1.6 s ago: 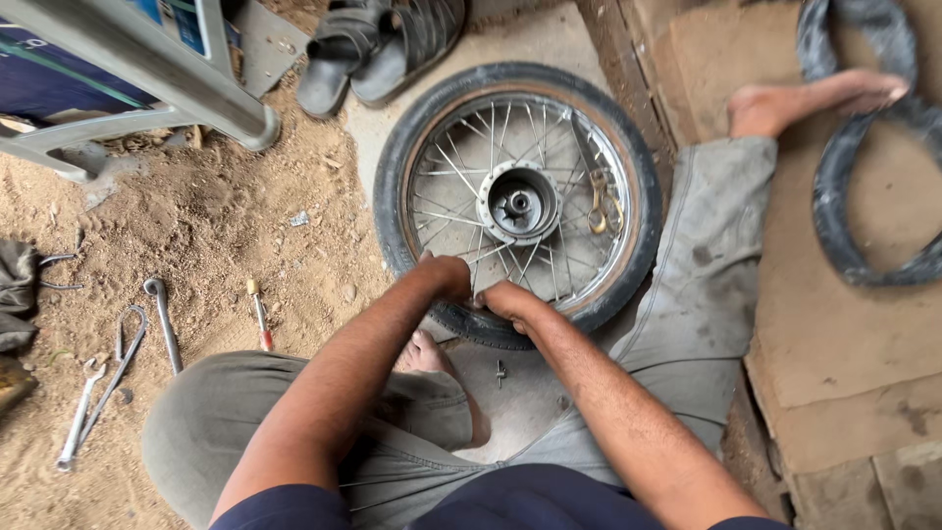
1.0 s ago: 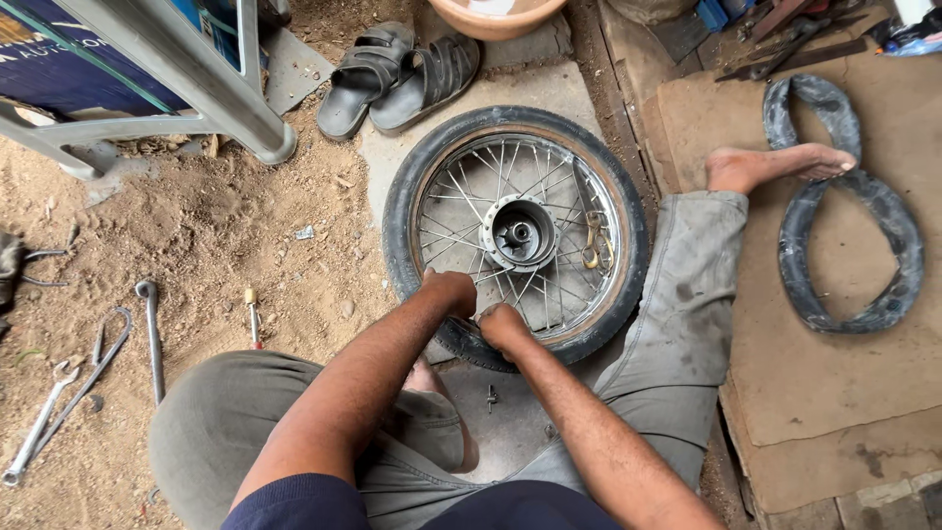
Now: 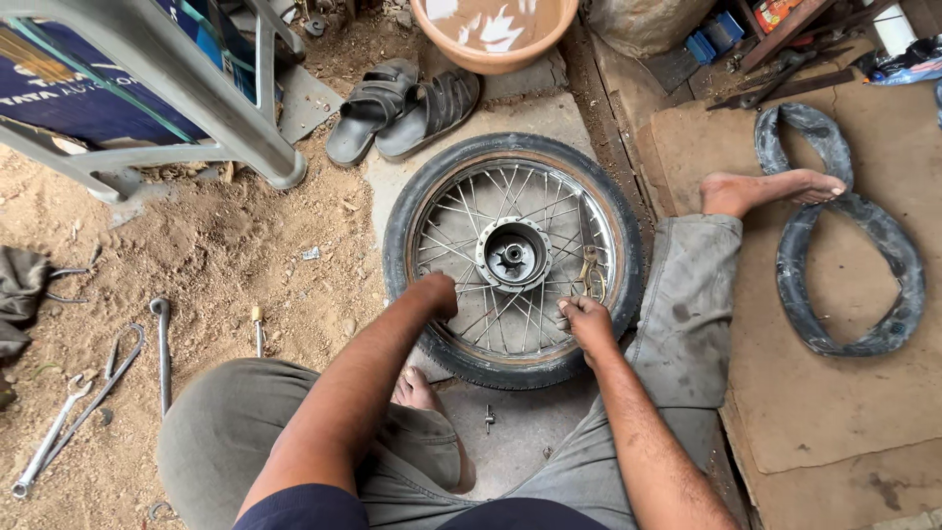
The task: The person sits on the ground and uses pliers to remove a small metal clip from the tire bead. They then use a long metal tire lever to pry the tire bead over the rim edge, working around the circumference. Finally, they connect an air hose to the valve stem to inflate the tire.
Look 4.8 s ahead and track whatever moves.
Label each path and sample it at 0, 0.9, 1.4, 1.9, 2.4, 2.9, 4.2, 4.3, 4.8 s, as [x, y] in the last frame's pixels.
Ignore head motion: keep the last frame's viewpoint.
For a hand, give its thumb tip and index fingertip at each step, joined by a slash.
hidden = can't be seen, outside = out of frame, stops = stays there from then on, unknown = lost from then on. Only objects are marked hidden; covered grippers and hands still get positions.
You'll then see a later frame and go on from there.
large brass-handled scissors: [589, 259] [593, 262] [591, 252] [588, 252] [587, 255] [581, 252] [501, 286] [498, 287] [472, 288]
small dark rubber patch: hidden hidden hidden [466, 21] [471, 264] [464, 256] [484, 237] [481, 237] [454, 228]
left hand: [445, 310]/[445, 297] [386, 93]/[375, 89] unknown
right hand: [561, 304]/[557, 304] [576, 301]/[579, 297] [572, 299]/[574, 295] [579, 293]/[584, 284] [575, 283]/[593, 272] [569, 268]/[576, 270] [499, 308]/[489, 323] [498, 308]/[490, 323] [478, 309]/[480, 329]

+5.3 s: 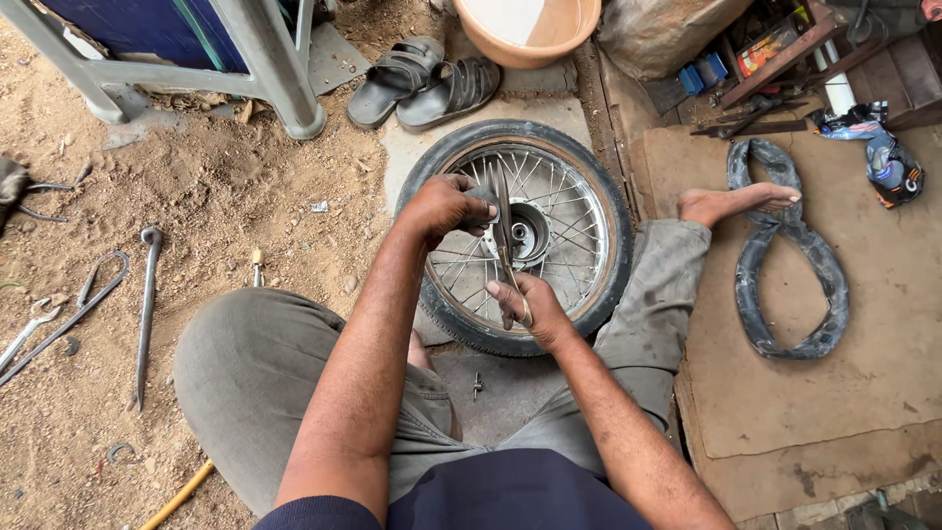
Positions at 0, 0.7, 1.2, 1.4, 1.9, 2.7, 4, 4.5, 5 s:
small dark rubber patch: [483, 199] [480, 214] [480, 223] [479, 224] [477, 222] [479, 190] [475, 200] [485, 199] [488, 204]
left hand: [492, 209]/[486, 197] [488, 213]/[480, 204] [491, 223]/[486, 218] [491, 222]/[488, 218] [485, 233]/[483, 231] [489, 195]/[480, 177] [486, 202]/[481, 195] [497, 197]/[488, 189] [499, 197]/[489, 194]
right hand: [492, 285]/[499, 299] [496, 285]/[499, 297] [500, 284]/[502, 295] [499, 288]/[504, 294] [502, 294]/[516, 300] [503, 271]/[496, 287] [506, 279]/[516, 291] [499, 270]/[494, 286] [495, 263]/[493, 281]

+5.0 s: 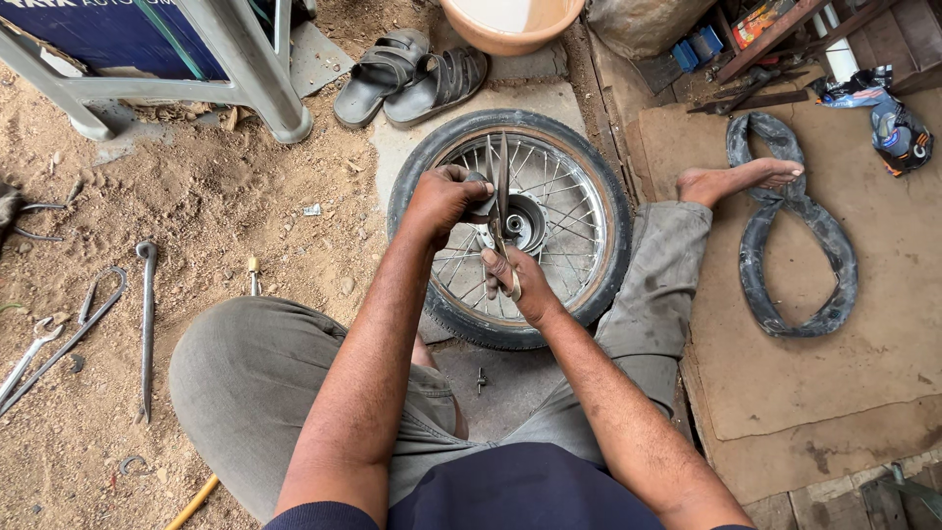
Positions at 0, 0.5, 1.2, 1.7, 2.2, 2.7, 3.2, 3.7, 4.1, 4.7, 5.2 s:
large brass-handled scissors: [499, 224] [534, 235] [686, 187] hidden hidden hidden hidden hidden hidden hidden hidden
small dark rubber patch: [477, 193] [463, 205] [438, 238] [476, 265] [459, 299] [428, 320] [434, 318] stops
left hand: [487, 186]/[477, 182] [473, 192]/[468, 193] [452, 217]/[445, 221] [469, 261]/[465, 256] [410, 285]/[416, 287] [413, 305]/[414, 310] [422, 308]/[412, 308] [416, 310]/[414, 304] [422, 310]/[420, 303] [428, 315]/[423, 304] [432, 319]/[423, 305]
right hand: [486, 253]/[487, 271] [516, 269]/[523, 287] [676, 199]/[661, 200] [504, 248]/[498, 231] [467, 303]/[468, 297] [437, 316]/[439, 314] [442, 319]/[446, 305] [446, 313]/[448, 300] [444, 313]/[443, 304] [438, 318]/[435, 312] [434, 330]/[431, 332]

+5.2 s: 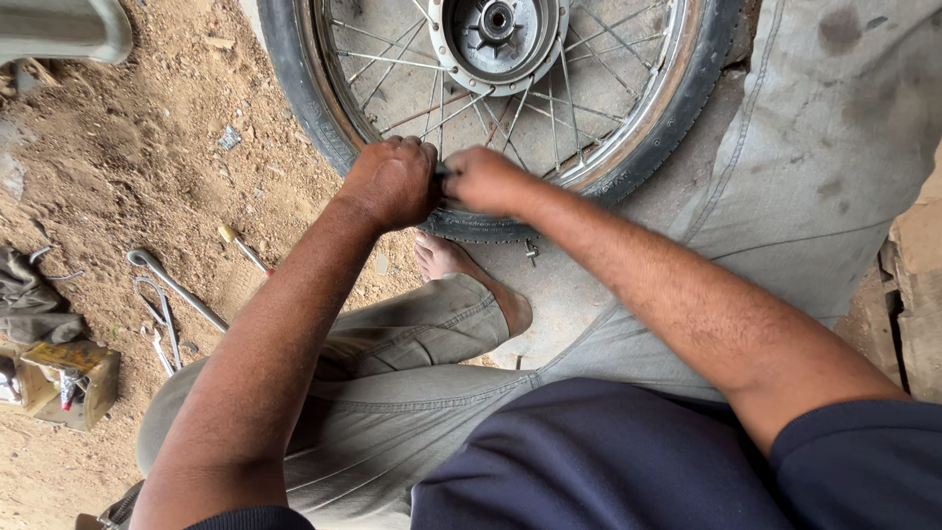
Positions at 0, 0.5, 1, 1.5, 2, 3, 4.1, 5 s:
spoked motorcycle wheel with tire: [499, 26] [499, 26] [499, 26] [499, 26] [499, 26] [517, 41] [506, 31] outside
small dark rubber patch: [443, 175] [443, 181] [445, 179] [440, 187] [425, 190] hidden hidden hidden
long metal tire lever: [183, 293] [183, 293] [183, 293] [183, 293] [183, 293] [183, 293] [183, 293] [167, 276]
left hand: [436, 189]/[415, 169] [424, 182]/[426, 174] [433, 188]/[413, 183] [422, 187]/[405, 180] [406, 167]/[398, 164] [382, 163]/[352, 173] [373, 140]/[325, 129] [32, 244]/outside
right hand: [448, 191]/[447, 189] [448, 195]/[444, 188] [452, 193]/[450, 181] [443, 165]/[447, 184] [436, 203]/[441, 190] [413, 201]/[426, 196] [472, 159]/[474, 151] [528, 44]/[544, 30]

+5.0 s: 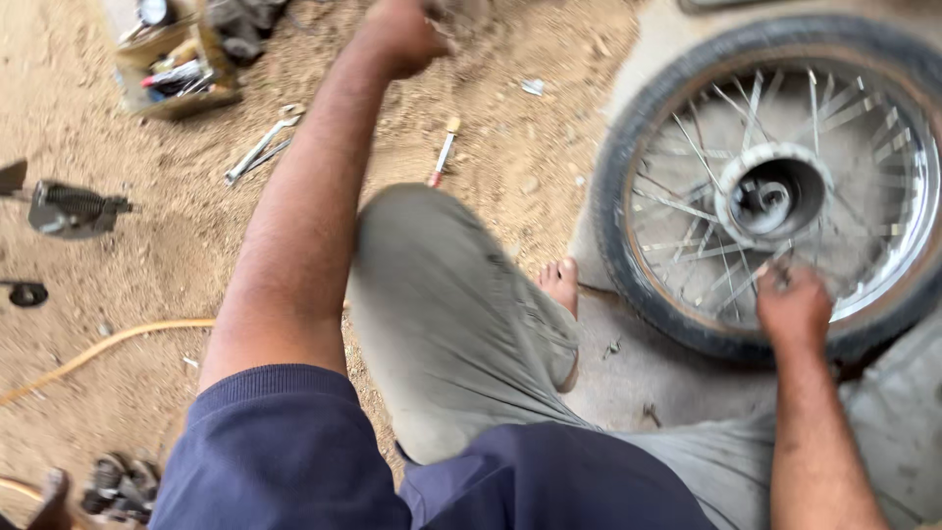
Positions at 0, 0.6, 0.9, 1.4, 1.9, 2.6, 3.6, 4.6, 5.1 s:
spoked motorcycle wheel with tire: [770, 194] [770, 194] [770, 194] [770, 194] [785, 200] [785, 214] [771, 221] [774, 215] [782, 217]
long metal tire lever: [382, 126] [352, 110] [479, 10] [917, 228] [808, 203] [586, 171] [816, 259] [667, 396] [665, 341]
left hand: [452, 53]/[440, 26] [344, 147]/[335, 148] [450, 66]/[430, 71] [721, 93]/[685, 82] [658, 197]/[623, 182] [623, 202]/[597, 187] [633, 186]/[595, 183] [634, 182]/[592, 181] [655, 152]/[620, 137]
right hand: [766, 270]/[775, 273] [722, 277]/[729, 274] [720, 222]/[714, 219] [930, 207]/[889, 202] [815, 187]/[785, 184] [604, 171]/[609, 168] [813, 250]/[800, 251] [672, 423]/[673, 386] [680, 391]/[674, 355]

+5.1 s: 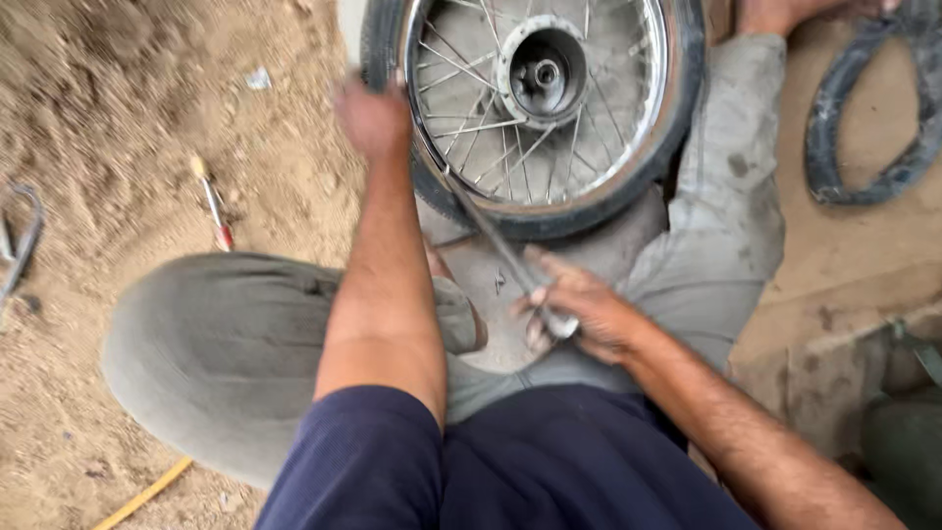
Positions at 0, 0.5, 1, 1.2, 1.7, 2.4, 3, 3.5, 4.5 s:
spoked motorcycle wheel with tire: [537, 71] [535, 71] [531, 73] [534, 75] [531, 70] [537, 81] [532, 72] [526, 71] [512, 63]
long metal tire lever: [508, 253] [467, 225] [614, 170] [605, 161] [599, 207] [538, 284] [524, 223] [591, 160] [451, 230]
left hand: [395, 76]/[354, 77] [376, 91]/[343, 107] [370, 93]/[336, 109] [371, 95]/[339, 112] [378, 90]/[346, 109] [379, 62]/[342, 67] [369, 71]/[327, 96] [406, 71]/[325, 79] [364, 74]/[329, 107]
right hand: [538, 299]/[519, 265] [493, 268]/[496, 256] [605, 174]/[623, 163] [601, 159]/[619, 152] [592, 226]/[596, 232] [535, 301]/[529, 277] [558, 246]/[556, 236] [590, 151]/[618, 147] [459, 263]/[465, 253]

